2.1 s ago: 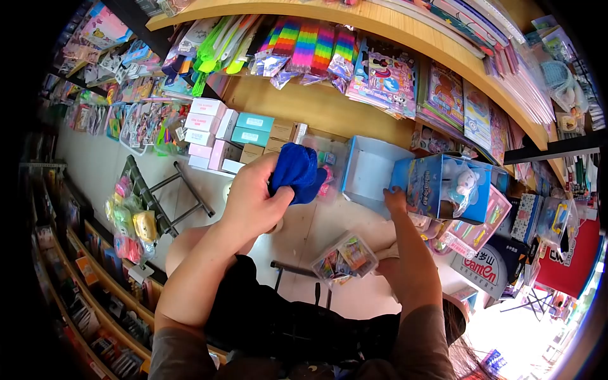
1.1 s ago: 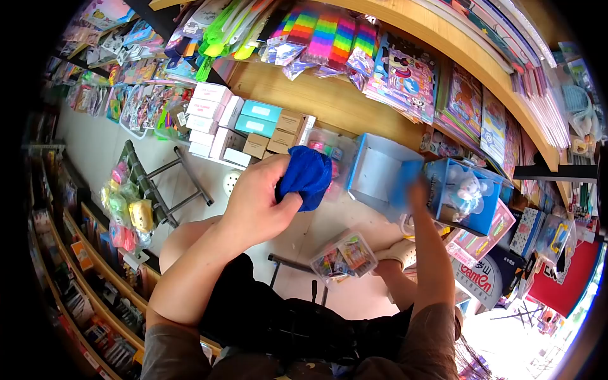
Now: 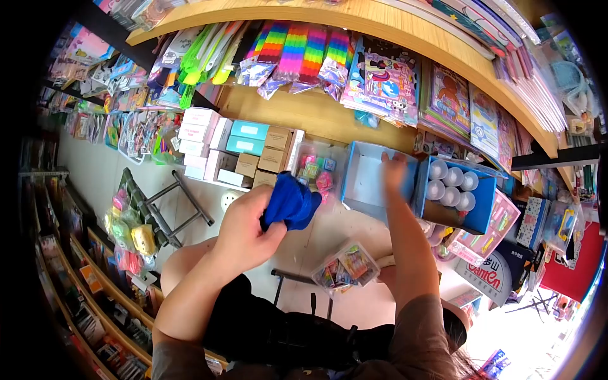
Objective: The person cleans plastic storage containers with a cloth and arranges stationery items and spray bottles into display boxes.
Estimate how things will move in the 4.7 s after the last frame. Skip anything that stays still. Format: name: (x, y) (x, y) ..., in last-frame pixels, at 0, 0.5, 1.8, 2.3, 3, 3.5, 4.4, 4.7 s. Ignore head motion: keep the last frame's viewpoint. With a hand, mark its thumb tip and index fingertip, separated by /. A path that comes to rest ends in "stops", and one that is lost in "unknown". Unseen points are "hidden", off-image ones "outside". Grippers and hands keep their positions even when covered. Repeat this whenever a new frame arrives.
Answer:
blue cloth: (293, 202) (301, 206) (238, 267) (245, 267) (254, 267) (310, 260) (315, 263) (316, 265)
blue and white toy in a clear bag: (367, 119) hidden (92, 248) (105, 248) (109, 242) stops
left hand: (278, 223)/(281, 208) (289, 236)/(286, 221) (280, 303)/(284, 293) (268, 304)/(273, 295) (290, 294)/(296, 287) (309, 288)/(315, 283) stops
right hand: (381, 156)/(396, 153) (356, 128)/(366, 114) (99, 253)/(85, 245) (106, 256)/(92, 249) (383, 201)/(388, 205) (386, 218)/(402, 217) (385, 208)/(397, 201) (388, 201)/(400, 196)

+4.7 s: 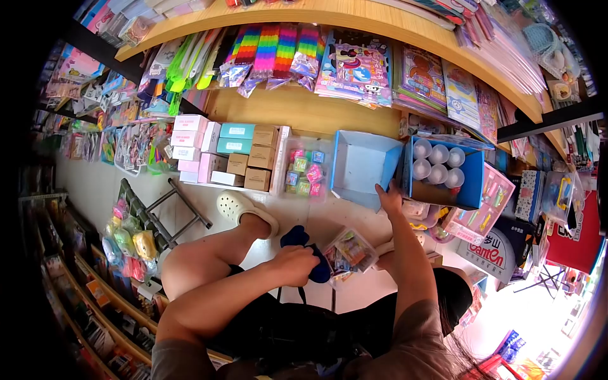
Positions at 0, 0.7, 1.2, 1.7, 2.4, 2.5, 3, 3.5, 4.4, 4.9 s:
blue cloth: (308, 251) (308, 247) (307, 248) (303, 244) (309, 246) (311, 238) (276, 223) (278, 214) stops
empty blue cardboard display box: (366, 169) (363, 169) (363, 167) (364, 167) (364, 172) (363, 172) (365, 175) (364, 176) (375, 183) (366, 181)
left hand: (301, 272)/(309, 268) (303, 271)/(311, 265) (300, 272)/(309, 266) (300, 270)/(308, 264) (300, 254)/(302, 248) (302, 248)/(301, 239) (304, 214)/(301, 205) (305, 209)/(305, 210) stops
right hand: (378, 186)/(389, 181) (383, 186)/(381, 186) (382, 176)/(382, 176) (392, 186)/(396, 178) (402, 183)/(406, 178) (402, 181)/(406, 177) (400, 181)/(403, 172) (400, 195)/(401, 193) (415, 201)/(414, 204) (418, 197)/(417, 200)

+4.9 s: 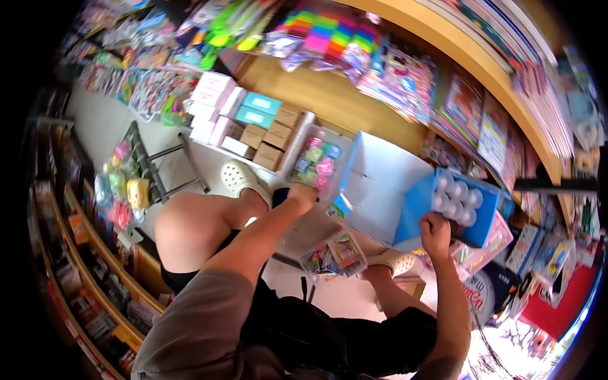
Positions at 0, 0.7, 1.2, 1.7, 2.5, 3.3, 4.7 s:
blue cloth: (280, 197) (275, 201) (291, 231) (305, 300) (308, 298) (340, 308) (332, 267)
empty blue cardboard display box: (385, 190) (368, 220) (375, 280) (406, 317) (393, 295) outside (442, 350)
left hand: (311, 197)/(310, 197) (308, 197)/(309, 196) (301, 226)/(299, 215) (363, 306)/(327, 275) (345, 283)/(328, 272) (370, 299)/(359, 284) (342, 248)/(321, 252)
right hand: (427, 221)/(425, 223) (417, 249)/(413, 249) (412, 314)/(411, 312) (416, 351)/(417, 349) (410, 325)/(417, 313) outside (430, 358)/(422, 361)

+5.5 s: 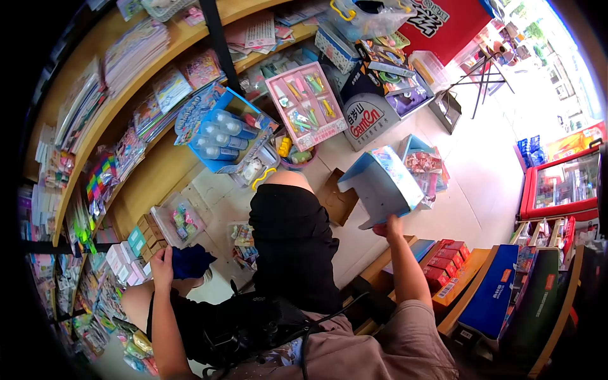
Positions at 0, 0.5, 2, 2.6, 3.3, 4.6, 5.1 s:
blue cloth: (191, 261) (179, 280) (209, 256) (251, 252) (284, 199) (290, 180) (287, 189)
empty blue cardboard display box: (382, 186) (370, 206) (464, 149) (466, 129) (475, 124) (459, 120) (461, 124)
left hand: (169, 246)/(169, 257) (154, 261)/(161, 269) (185, 244)/(192, 251) (227, 235)/(233, 239) (259, 180)/(262, 190) (270, 159)/(275, 170) (265, 168)/(268, 179)
right hand: (390, 216)/(386, 215) (375, 227)/(364, 232) (461, 168)/(449, 166) (462, 147)/(452, 145) (465, 133)/(460, 137) (455, 130)/(451, 132) (456, 142)/(452, 145)

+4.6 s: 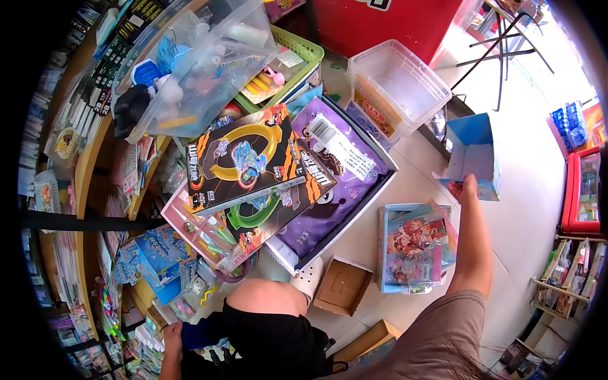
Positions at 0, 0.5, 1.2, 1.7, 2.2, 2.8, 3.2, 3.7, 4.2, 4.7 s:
blue cloth: (201, 333) (203, 338) (199, 334) (198, 335) (200, 334) (199, 335) (201, 336) (203, 339) (208, 346) (204, 370)
empty blue cardboard display box: (471, 157) (469, 175) (456, 157) (471, 159) (480, 173) (480, 198) (476, 200) (470, 173) stops
stack of clear plastic containers with a yellow label: (396, 91) (396, 91) (396, 91) (396, 91) (396, 91) (396, 91) (396, 91) (396, 91) (396, 90) (477, 73)
left hand: (179, 321)/(184, 331) (179, 327)/(185, 334) (180, 321)/(185, 329) (181, 322)/(187, 331) (182, 319)/(187, 330) (182, 320)/(187, 328) (186, 320)/(192, 330) (181, 328)/(188, 336) (181, 342)/(187, 345) (185, 361)/(193, 358)
right hand: (466, 174)/(459, 177) (461, 210)/(455, 213) (431, 176)/(455, 191) (456, 182)/(474, 198) (478, 191)/(486, 188) (461, 222)/(464, 219) (461, 228)/(462, 227) (470, 196)/(474, 194) (403, 131)/(416, 122) (465, 121)/(447, 117)

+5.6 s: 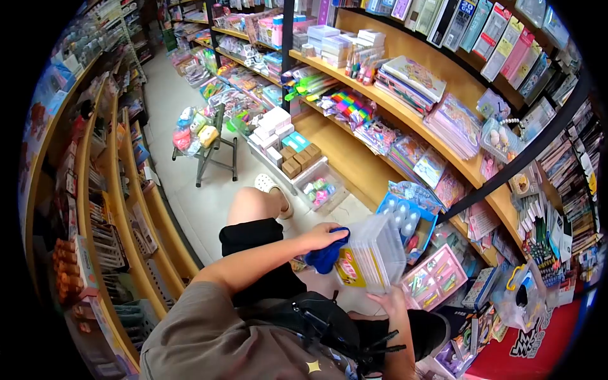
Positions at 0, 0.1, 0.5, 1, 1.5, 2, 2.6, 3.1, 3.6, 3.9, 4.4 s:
blue cloth: (326, 252) (316, 251) (317, 250) (322, 250) (338, 251) (344, 260) (342, 270) (340, 275) (336, 275) stops
stack of clear plastic containers with a yellow label: (371, 253) (364, 252) (365, 253) (406, 254) (503, 330) (482, 373) outside (398, 371) (404, 374) (408, 374) hidden
single clear plastic container: hidden hidden hidden (362, 241) (382, 245) (388, 257) (381, 259) (377, 261) (374, 264) (369, 264) (374, 261)
left hand: (347, 233)/(345, 235) (336, 229)/(335, 235) (340, 235)/(331, 237) (336, 237)/(330, 234) (345, 240)/(343, 235) (350, 248)/(350, 243) (348, 250)/(349, 248) (346, 253)/(346, 249) (344, 255)/(342, 250) (339, 256)/(338, 249) (342, 260)/(341, 253)
right hand: (389, 282)/(382, 277) (384, 279)/(375, 274) (380, 283)/(374, 277) (416, 289)/(415, 280) (480, 362)/(483, 352) outside outside (392, 379)/(393, 374) (406, 373)/(400, 363) (414, 368)/(405, 358) (441, 352)/(438, 351)

